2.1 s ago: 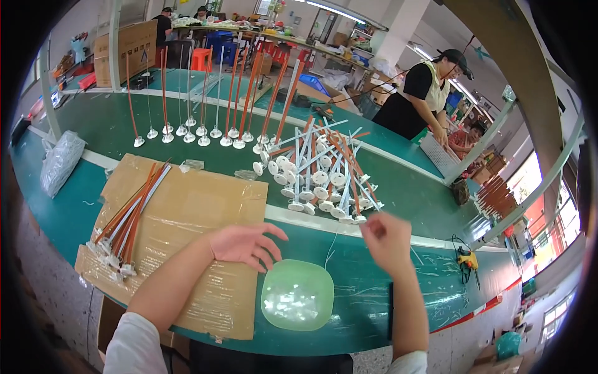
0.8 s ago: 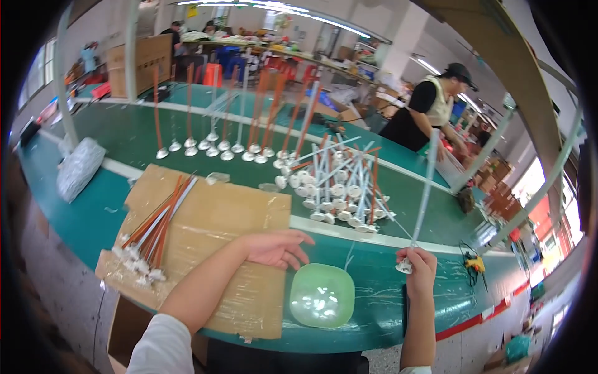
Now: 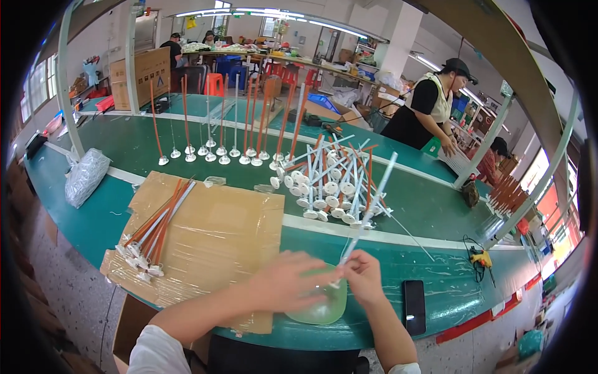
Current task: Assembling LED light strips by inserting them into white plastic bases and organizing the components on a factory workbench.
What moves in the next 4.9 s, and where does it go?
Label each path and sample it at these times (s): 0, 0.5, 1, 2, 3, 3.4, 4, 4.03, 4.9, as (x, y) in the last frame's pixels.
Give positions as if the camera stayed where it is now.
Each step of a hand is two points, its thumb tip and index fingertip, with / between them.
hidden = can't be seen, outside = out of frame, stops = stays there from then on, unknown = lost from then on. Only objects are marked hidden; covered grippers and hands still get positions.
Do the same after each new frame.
white LED strip with round base: (366, 219) (290, 230) (290, 237) (291, 232) (291, 236) (294, 236) (294, 235) (294, 235) (295, 240)
left hand: (322, 290)/(335, 272) (305, 297)/(317, 286) (303, 295)/(312, 287) (305, 288)/(310, 281) (305, 289)/(309, 281) (305, 290)/(309, 282) stops
right hand: (341, 265)/(346, 257) (317, 289)/(320, 277) (315, 290)/(314, 278) (312, 288)/(312, 275) unknown

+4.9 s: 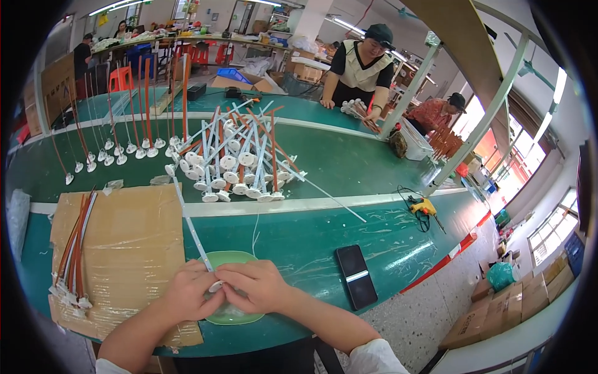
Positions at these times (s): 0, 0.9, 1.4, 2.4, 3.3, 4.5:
white LED strip with round base: (192, 233) (196, 237) (195, 235) (191, 226) (150, 210) (149, 207)
left hand: (224, 291)/(228, 279) (230, 289)/(230, 276) (232, 287)/(228, 277) (228, 279)/(226, 266) (200, 244)/(192, 218) (204, 251)/(190, 216)
right hand: (230, 287)/(223, 275) (235, 283)/(228, 273) (236, 278)/(229, 268) (240, 277)/(235, 266) (283, 297)/(289, 293) (289, 281)/(293, 278)

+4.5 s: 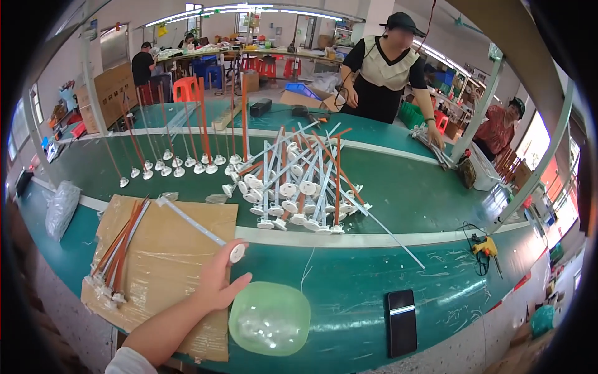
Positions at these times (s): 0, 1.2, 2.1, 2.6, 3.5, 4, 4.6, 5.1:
white LED strip with round base: (200, 227) (203, 228) (204, 231) (215, 233) (204, 221) (213, 234) (216, 241) (223, 245)
left hand: (250, 277)/(242, 241) (253, 278)/(246, 244) (252, 275)/(247, 251) (251, 271)/(248, 261) (246, 272)/(242, 255) (254, 282)/(251, 261) (257, 295)/(255, 274) (261, 299)/(259, 281)
right hand: (336, 308)/(342, 306) (313, 250)/(316, 232) (305, 260)/(311, 239) (368, 235)/(390, 211) (303, 278)/(305, 272) (290, 286)/(293, 275) (269, 324)/(267, 323) (274, 312)/(270, 302)

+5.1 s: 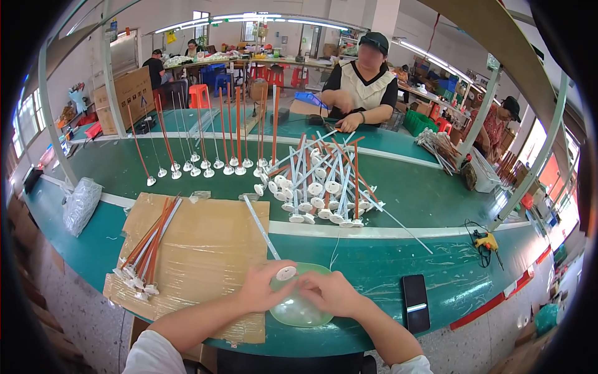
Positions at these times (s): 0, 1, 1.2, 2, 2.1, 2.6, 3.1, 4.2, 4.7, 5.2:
white LED strip with round base: (263, 234) (270, 234) (269, 235) (264, 236) (265, 235) (268, 237) (253, 252) (243, 256) (246, 256) (244, 243)
left hand: (296, 281)/(296, 264) (303, 284)/(303, 270) (303, 285)/(302, 271) (292, 280)/(290, 269) (292, 279)/(290, 268) (294, 280)/(293, 267) (292, 282)/(297, 248) (295, 281)/(304, 257) stops
right hand: (306, 294)/(303, 285) (311, 279)/(317, 274) (312, 279)/(318, 273) (304, 282)/(309, 273) (304, 282)/(306, 275) (307, 284)/(305, 280) (314, 279)/(311, 277) (310, 278)/(305, 272) (309, 273)/(307, 269) (307, 273)/(306, 272)

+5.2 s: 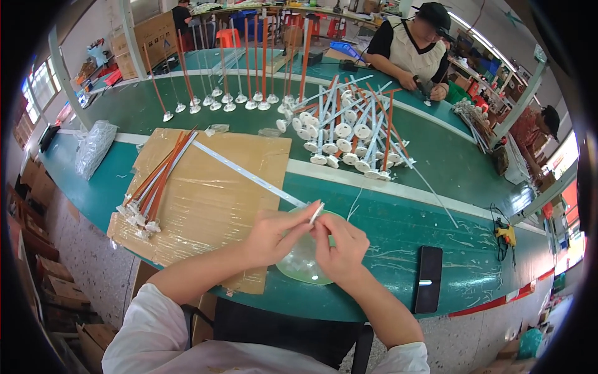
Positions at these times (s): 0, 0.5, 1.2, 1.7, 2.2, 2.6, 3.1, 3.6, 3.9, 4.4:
white LED strip with round base: (255, 179) (285, 151) (281, 147) (270, 159) (279, 156) (279, 147) (282, 143) (284, 147) (265, 123) (190, 170)
left hand: (306, 225)/(318, 199) (298, 223)/(311, 205) (291, 202)/(300, 187) (288, 200)/(296, 185) (288, 199)/(296, 183) (290, 201)/(297, 185) (291, 196)/(297, 181) (289, 197)/(295, 185) (266, 184)/(270, 174) (170, 223)/(170, 214)
right hand: (322, 222)/(320, 219) (316, 231)/(312, 219) (355, 189)/(364, 172) (363, 187)/(375, 169) (356, 190)/(368, 170) (387, 181)/(405, 162) (512, 203)/(520, 216) (447, 186)/(459, 178) (359, 207)/(366, 210) (357, 210)/(362, 215)

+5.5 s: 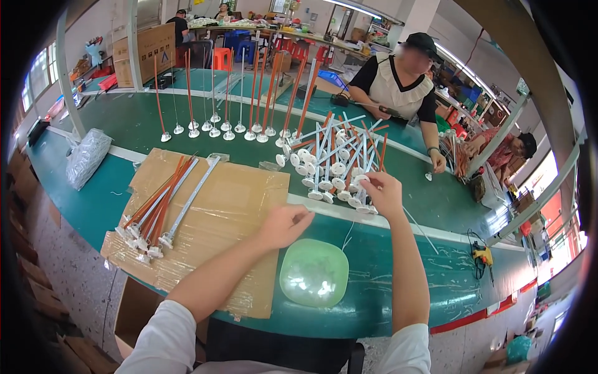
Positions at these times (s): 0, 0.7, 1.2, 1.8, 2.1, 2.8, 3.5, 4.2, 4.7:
white LED strip with round base: (363, 165) (316, 198) (286, 199) (286, 205) (272, 204) (273, 235) (273, 222) (217, 208) (187, 211)
left hand: (315, 214)/(308, 221) (318, 254)/(329, 231) (307, 240)/(306, 227) (314, 242)/(315, 232) (311, 243)/(316, 216) (319, 254)/(326, 217) (318, 252)/(327, 219) (215, 253)/(222, 241) (182, 277)/(193, 255)
right hand: (365, 185)/(368, 178) (330, 249)/(327, 239) (314, 271)/(318, 259) (322, 272)/(322, 270) (333, 257)/(332, 251) (330, 249)/(328, 243) (330, 247)/(327, 242) (354, 219)/(354, 215) (355, 191)/(365, 192)

